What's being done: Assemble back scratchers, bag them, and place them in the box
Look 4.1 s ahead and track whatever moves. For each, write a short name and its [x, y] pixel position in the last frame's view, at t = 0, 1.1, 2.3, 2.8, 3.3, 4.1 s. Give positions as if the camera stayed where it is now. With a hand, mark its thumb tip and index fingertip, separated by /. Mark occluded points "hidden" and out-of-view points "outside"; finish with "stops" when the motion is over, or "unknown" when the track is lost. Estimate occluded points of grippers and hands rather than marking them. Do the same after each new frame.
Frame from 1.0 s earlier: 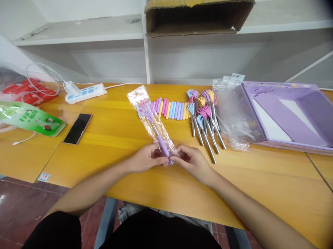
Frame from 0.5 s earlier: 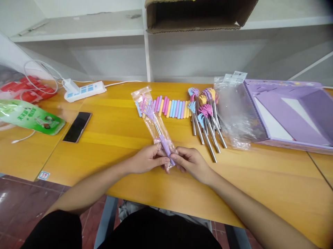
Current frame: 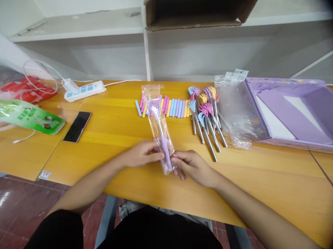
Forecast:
purple back scratcher in clear bag: [160, 130] [155, 169] [160, 188] stops
pink label card: hidden [165, 141] [170, 141] [169, 142] [169, 144] [169, 149]
left hand: [165, 156]/[168, 153] [153, 130]/[153, 136] [171, 153]/[170, 154] [170, 155]/[171, 152] [171, 157]/[172, 152] [170, 154]/[170, 152]
right hand: [171, 160]/[173, 171] [166, 141]/[166, 138] [178, 142]/[179, 145] [179, 142]/[177, 140] [177, 144]/[175, 143] [180, 143]/[176, 147]

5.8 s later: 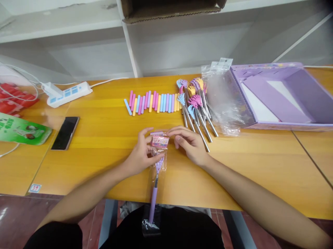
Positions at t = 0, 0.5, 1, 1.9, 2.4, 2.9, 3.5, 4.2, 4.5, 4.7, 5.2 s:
purple back scratcher in clear bag: [156, 183] [156, 184] [156, 184] [159, 165] [232, 82] hidden hidden hidden hidden hidden hidden
pink label card: [160, 142] [161, 144] [163, 145] [144, 128] [235, 26] hidden hidden hidden hidden hidden hidden
blue handle sleeve: [127, 107] [127, 107] [127, 107] [127, 107] [127, 107] [127, 107] [127, 107] [127, 107] [127, 107] [125, 108] [120, 117]
left hand: [164, 155]/[154, 132] [165, 157]/[162, 141] [165, 160]/[163, 140] [153, 139]/[149, 130] [143, 139]/[148, 122] [145, 138]/[151, 127] [146, 137]/[153, 133] [130, 122]/[133, 115] [132, 120]/[131, 113] [127, 119]/[127, 117] [117, 121]/[117, 117]
right hand: [176, 136]/[168, 137] [169, 140]/[167, 136] [164, 146]/[164, 144] [157, 176]/[158, 173] [220, 113]/[219, 110] unknown

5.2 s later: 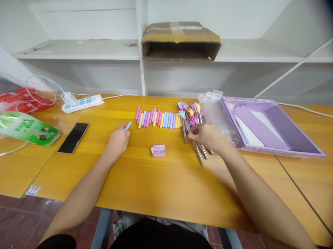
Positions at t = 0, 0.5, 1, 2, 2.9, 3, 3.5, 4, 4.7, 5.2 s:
blue handle sleeve: [127, 127] [162, 151] [166, 154] [165, 158] [173, 165] [170, 164] [167, 162] [166, 164] [165, 159] [147, 171]
blue-claw telescopic back scratcher: [188, 129] [215, 153] [211, 156] [208, 160] [197, 165] [196, 162] [188, 161] [184, 163] [184, 158] [173, 176]
left hand: [126, 131]/[125, 127] [156, 152]/[160, 149] [158, 157]/[163, 153] [161, 162]/[168, 157] [167, 170]/[176, 168] [166, 168]/[173, 165] [164, 166]/[170, 163] [163, 168]/[170, 165] [160, 160]/[168, 156] [163, 173]/[162, 173]
right hand: [190, 134]/[194, 138] [202, 146]/[197, 148] [202, 151]/[195, 156] [198, 155]/[193, 164] [191, 160]/[172, 150] [207, 156]/[181, 149] [207, 154]/[186, 158] [201, 158]/[179, 161] [193, 161]/[190, 150] [180, 173]/[179, 170]

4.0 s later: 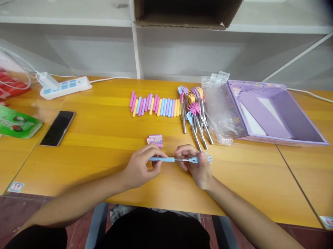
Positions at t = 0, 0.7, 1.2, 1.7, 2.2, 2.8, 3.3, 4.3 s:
blue handle sleeve: [162, 160] [160, 151] [140, 162] [116, 154] [91, 162] [96, 162] [91, 166] [136, 159]
blue-claw telescopic back scratcher: [184, 160] [180, 149] [167, 163] [176, 157] [181, 165] [187, 166] [185, 168] [164, 163]
left hand: [159, 161]/[166, 158] [155, 153]/[164, 149] [159, 166]/[158, 166] [129, 155]/[124, 159] [102, 158]/[98, 164] [109, 166]/[114, 156] [113, 170]/[110, 163] [158, 169]/[159, 160]
right hand: [202, 151]/[177, 154] [192, 153]/[190, 142] [178, 167]/[176, 163] [231, 165]/[220, 155] [266, 169]/[252, 162] [267, 173]/[265, 171] [267, 172]/[261, 171] [181, 164]/[176, 164]

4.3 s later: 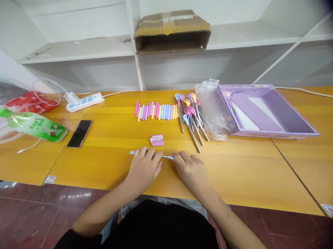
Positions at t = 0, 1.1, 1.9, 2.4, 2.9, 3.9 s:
blue handle sleeve: [143, 154] [105, 141] [105, 150] [105, 154] [136, 163] [145, 168]
blue-claw telescopic back scratcher: [165, 157] [179, 146] [179, 155] [178, 156] [170, 162] [165, 171]
left hand: [160, 161]/[161, 154] [126, 145]/[121, 144] [119, 152]/[115, 153] [115, 155]/[117, 156] [147, 163]/[146, 165] [159, 172]/[157, 173]
right hand: [180, 157]/[175, 158] [243, 154]/[236, 147] [243, 161]/[242, 155] [241, 160]/[241, 155] [198, 162]/[191, 159] [173, 171]/[171, 171]

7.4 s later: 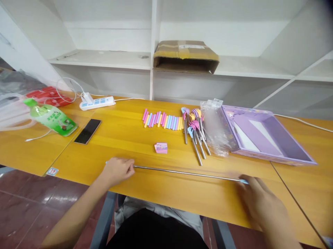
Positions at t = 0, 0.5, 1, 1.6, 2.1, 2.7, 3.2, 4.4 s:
blue handle sleeve: [119, 165] [146, 175] [147, 172] [158, 164] [157, 135] [156, 140] [158, 142] [163, 153]
blue-claw telescopic back scratcher: [186, 174] [166, 177] [166, 175] [174, 165] [165, 128] [167, 134] [169, 136] [175, 143]
clear plastic bag: hidden hidden hidden hidden hidden [220, 126] [228, 122] [144, 139]
left hand: [132, 165]/[130, 169] [159, 174]/[158, 177] [159, 173]/[157, 177] [159, 166]/[159, 167] [158, 136]/[157, 134] [158, 141]/[157, 140] [159, 144]/[158, 142] [171, 158]/[168, 163]
right hand: [238, 184]/[234, 178] [182, 180]/[177, 177] [180, 177]/[176, 176] [193, 167]/[187, 159] [218, 133]/[221, 134] [223, 131]/[227, 132] [231, 133]/[231, 133] [169, 148]/[166, 149]

